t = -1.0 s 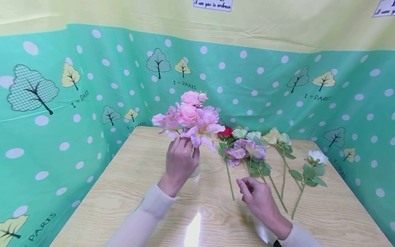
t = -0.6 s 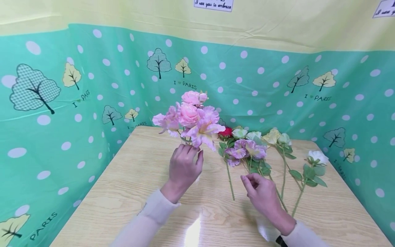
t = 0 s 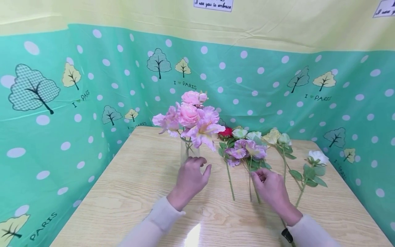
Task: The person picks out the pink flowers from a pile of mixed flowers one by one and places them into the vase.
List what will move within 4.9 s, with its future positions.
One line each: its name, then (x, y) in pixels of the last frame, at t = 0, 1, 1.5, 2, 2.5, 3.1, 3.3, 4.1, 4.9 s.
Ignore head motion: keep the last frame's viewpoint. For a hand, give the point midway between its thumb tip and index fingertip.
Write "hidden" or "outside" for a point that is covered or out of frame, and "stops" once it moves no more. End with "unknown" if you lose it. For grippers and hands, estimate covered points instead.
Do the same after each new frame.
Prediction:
pink-purple iris flower: (251, 152) (251, 152) (251, 151) (254, 149) (256, 142) (252, 142) (249, 143) (241, 149) (234, 152)
left hand: (206, 166) (210, 175) (210, 175) (211, 176) (211, 176) (212, 176) (212, 177) (215, 176) (224, 177)
right hand: (252, 177) (252, 188) (253, 191) (257, 188) (256, 183) (251, 186) (250, 189) (239, 196) (228, 202)

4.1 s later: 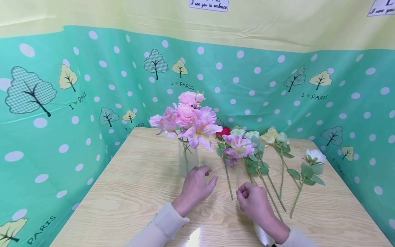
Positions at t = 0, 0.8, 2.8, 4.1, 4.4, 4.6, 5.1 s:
pink-purple iris flower: (238, 148) (231, 151) (233, 153) (157, 122) (154, 118) (152, 115) (161, 123)
left hand: (213, 176) (222, 176) (221, 164) (164, 131) unknown
right hand: (237, 195) (226, 202) (225, 197) (228, 194) stops

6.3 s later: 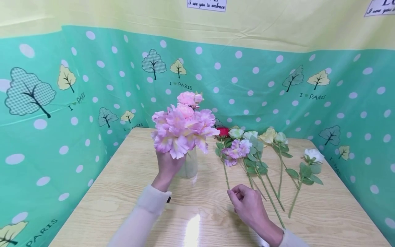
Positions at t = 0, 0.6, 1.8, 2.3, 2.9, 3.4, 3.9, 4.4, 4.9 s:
left hand: (181, 138) (176, 149) (204, 175) (205, 177) stops
right hand: (227, 195) (228, 195) (245, 182) (252, 180) (255, 181) (254, 186) (255, 186) stops

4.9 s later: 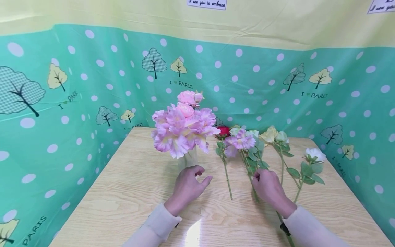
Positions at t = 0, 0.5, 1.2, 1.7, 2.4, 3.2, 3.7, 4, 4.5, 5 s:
pink-purple iris flower: (239, 143) (238, 144) (233, 146) (225, 150) (221, 152) (222, 154) (227, 150) (225, 147) (228, 139) (219, 122)
left hand: (207, 176) (207, 176) (210, 175) (214, 174) (220, 173) (224, 175) (222, 170) (219, 161) (211, 148) (204, 135)
right hand: (256, 182) (251, 180) (243, 189) (236, 194) (228, 202) stops

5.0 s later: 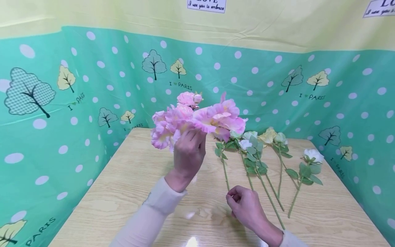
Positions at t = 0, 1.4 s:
pink-purple iris flower: (217, 122) (210, 116)
left hand: (202, 135) (195, 131)

